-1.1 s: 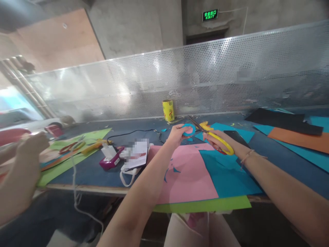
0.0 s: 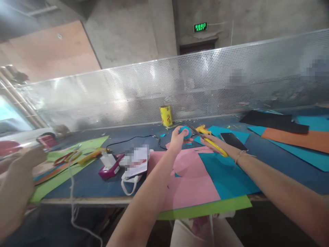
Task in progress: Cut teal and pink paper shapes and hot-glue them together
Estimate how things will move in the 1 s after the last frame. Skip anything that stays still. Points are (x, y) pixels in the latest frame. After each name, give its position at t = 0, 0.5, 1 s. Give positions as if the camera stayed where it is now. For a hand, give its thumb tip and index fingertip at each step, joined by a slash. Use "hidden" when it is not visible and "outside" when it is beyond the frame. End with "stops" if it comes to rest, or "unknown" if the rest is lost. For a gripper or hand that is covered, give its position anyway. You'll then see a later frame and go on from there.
right hand: (200, 136)/(204, 142) (197, 140)/(201, 144) (197, 142)/(200, 145)

